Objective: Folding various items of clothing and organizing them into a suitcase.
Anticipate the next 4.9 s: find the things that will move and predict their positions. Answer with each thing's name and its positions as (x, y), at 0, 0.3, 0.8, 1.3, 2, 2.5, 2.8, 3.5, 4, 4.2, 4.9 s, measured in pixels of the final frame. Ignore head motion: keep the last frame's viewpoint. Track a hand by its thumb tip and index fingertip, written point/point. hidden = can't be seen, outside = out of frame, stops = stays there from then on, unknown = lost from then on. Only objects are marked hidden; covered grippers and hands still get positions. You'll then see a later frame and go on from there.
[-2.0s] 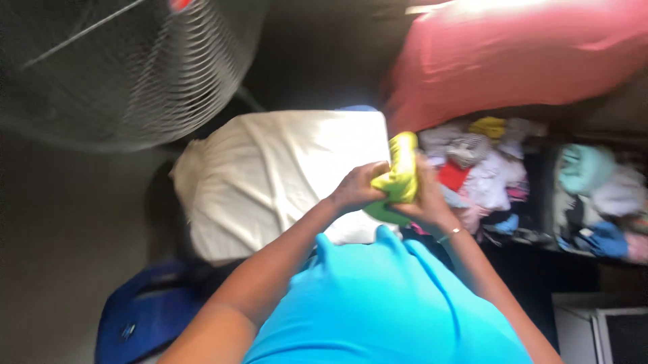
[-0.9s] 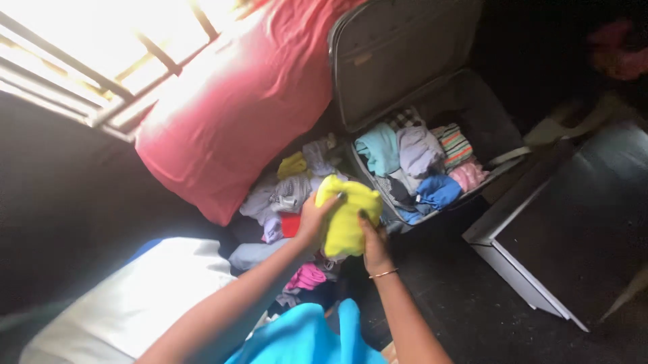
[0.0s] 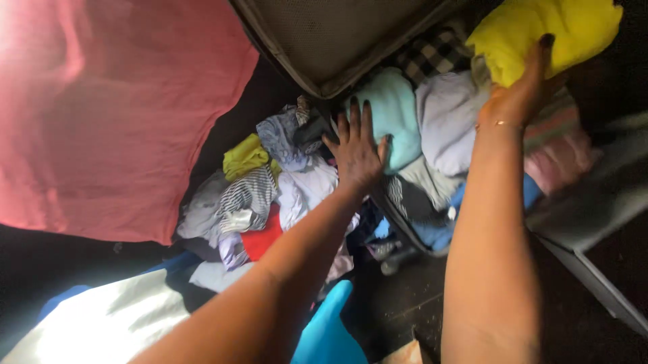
folded yellow garment: (542, 35) (505, 28) (493, 31) hidden hidden hidden (484, 42) stops
small white garment: (297, 198) (297, 198) (297, 198) (297, 198) (297, 198) (304, 207) (218, 256) outside outside outside outside
left hand: (387, 137)/(365, 105) (389, 137)/(369, 103) (393, 140)/(373, 106) (395, 134)/(374, 104) (287, 223)/(279, 207) (289, 223)/(289, 213) (209, 284)/(206, 270) outside outside outside outside
right hand: (543, 46)/(553, 35) (489, 27)/(506, 26) (493, 50)/(525, 31) (391, 208)/(407, 190) (366, 198)/(394, 176) (361, 209)/(393, 179) (360, 226)/(384, 188) outside/(135, 357) outside outside outside

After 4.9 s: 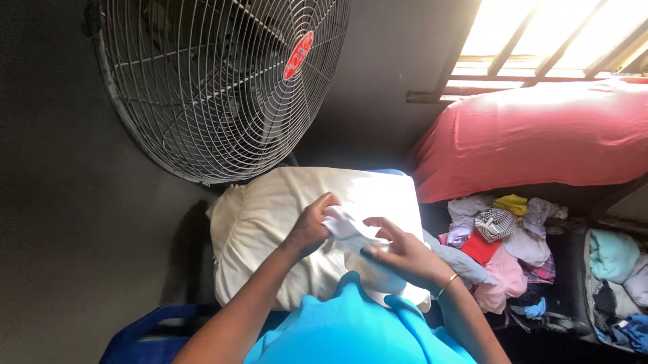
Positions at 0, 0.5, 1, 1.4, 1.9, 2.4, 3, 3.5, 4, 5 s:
small white garment: (359, 248) (388, 234) (396, 227) (397, 227) (393, 227) (381, 205) (381, 235) (356, 235) (385, 218) (386, 233)
left hand: (341, 221)/(337, 214) (374, 222)/(353, 184) (377, 250)/(393, 258) (374, 256)/(383, 239) (366, 280)/(375, 276) (289, 193)/(304, 175) (341, 238)/(344, 236) (369, 251)/(374, 244) (368, 237)/(385, 246) (341, 223)/(374, 217)
right hand: (370, 251)/(368, 227) (391, 237)/(387, 227) (412, 233)/(395, 220) (421, 236)/(398, 225) (420, 236)/(401, 223) (470, 208)/(452, 205) (422, 218)/(416, 218) (385, 242)/(372, 242) (395, 224)/(394, 207) (426, 214)/(402, 205)

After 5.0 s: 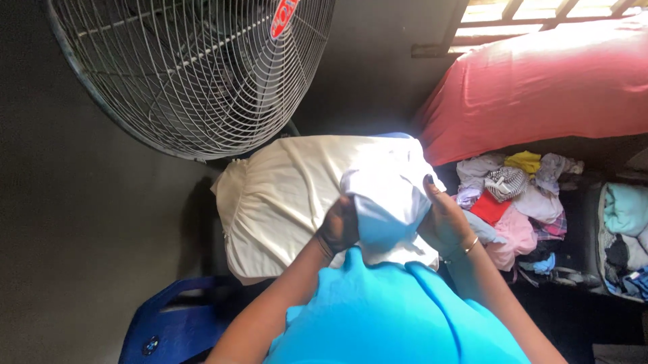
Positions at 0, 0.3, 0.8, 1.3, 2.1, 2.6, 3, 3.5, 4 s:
small white garment: (388, 202) (386, 199) (376, 199) (399, 207) (379, 211) (384, 207) (396, 197) (401, 169) (403, 150)
left hand: (342, 194)/(376, 186) (369, 196)/(376, 193) (365, 199)/(372, 194) (395, 198)/(399, 186) (369, 250)/(377, 232) (360, 192)/(362, 189) (373, 215)/(352, 209) (384, 193)/(373, 179) (394, 171)/(378, 150)
right hand: (429, 181)/(404, 173) (414, 194)/(402, 187) (427, 204)/(425, 189) (418, 187)/(411, 181) (400, 245)/(391, 235) (402, 204)/(400, 197) (401, 218)/(423, 205) (403, 190)/(416, 176) (420, 161)/(419, 145)

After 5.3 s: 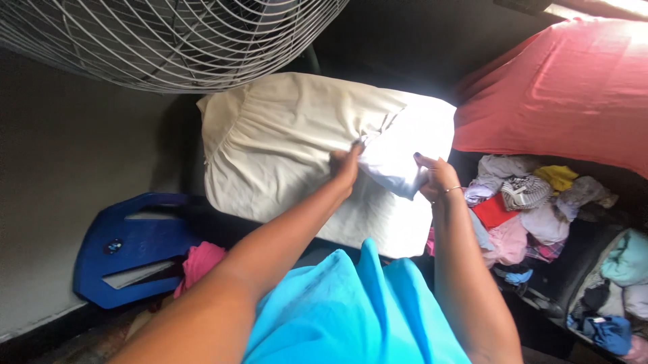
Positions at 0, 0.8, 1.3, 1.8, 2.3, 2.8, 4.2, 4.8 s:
small white garment: (400, 154) (402, 182) (426, 207) (534, 251) (634, 316) (606, 315) stops
off-white garment with dark seams: (545, 224) (545, 224) (545, 224) (545, 224) (545, 224) (545, 224) (531, 204) (603, 237)
left hand: (364, 148)/(352, 149) (393, 147)/(413, 150) (422, 164)/(425, 169) (533, 205)/(520, 222) (600, 273)/(599, 260) (622, 287)/(625, 276) (513, 249)/(512, 244) (558, 251)/(557, 240)
right hand: (418, 154)/(417, 153) (434, 167)/(432, 152) (460, 191)/(452, 185) (543, 272)/(558, 256) (632, 321)/(625, 316) (588, 311)/(618, 338) (533, 220)/(539, 214) (591, 245)/(611, 226)

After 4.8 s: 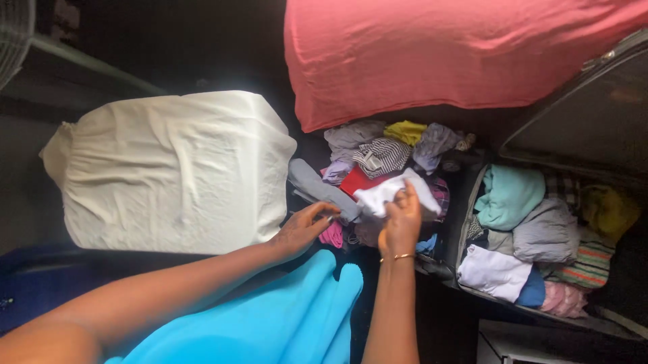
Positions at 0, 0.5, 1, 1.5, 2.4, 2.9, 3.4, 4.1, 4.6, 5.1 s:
off-white garment with dark seams: (397, 195) (258, 224) (88, 214) (68, 188) (20, 196) (29, 213) (18, 219) (109, 207) (17, 218) (35, 214)
left hand: (329, 222)/(337, 210) (248, 213)/(266, 207) outside (57, 189)/(66, 173) outside outside (21, 198)/(38, 185) (69, 170)/(84, 165) (19, 243)/outside (13, 190)/(19, 186)
right hand: (387, 206)/(406, 181) (279, 257)/(268, 239) (130, 214)/(127, 193) (17, 216)/(7, 209) (77, 208)/(87, 184) (29, 199)/(21, 179) outside (96, 195)/(107, 192) (10, 203)/(11, 192) outside/(15, 169)

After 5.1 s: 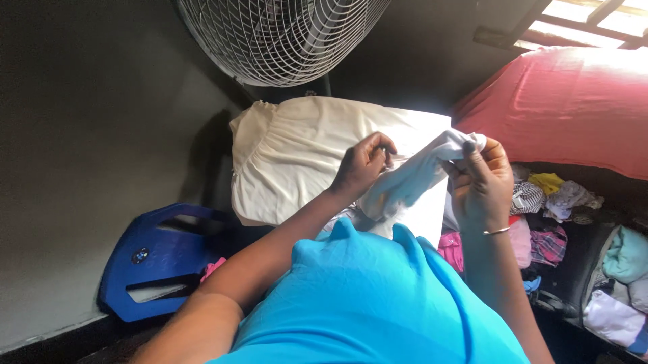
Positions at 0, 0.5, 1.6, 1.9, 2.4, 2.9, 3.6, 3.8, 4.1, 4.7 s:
off-white garment with dark seams: (415, 177) (414, 161) (376, 196) (380, 195) (411, 208) (496, 184) (467, 180) (442, 179) (430, 183) (433, 174)
left hand: (383, 153)/(392, 151) (392, 154)/(402, 149) (382, 174)/(389, 175) (382, 166)/(388, 162) (426, 166)/(431, 168) (481, 225)/(477, 166) (449, 196)/(447, 183) (432, 166)/(447, 156) (438, 176)/(451, 170) (424, 180)/(440, 183)
right hand: (475, 146)/(476, 140) (461, 155)/(454, 139) (391, 184)/(393, 173) (391, 200)/(389, 188) (432, 182)/(427, 177) (464, 185)/(470, 165) (458, 166)/(447, 155) (432, 175)/(425, 161) (419, 173)/(416, 157) (417, 181)/(414, 161)

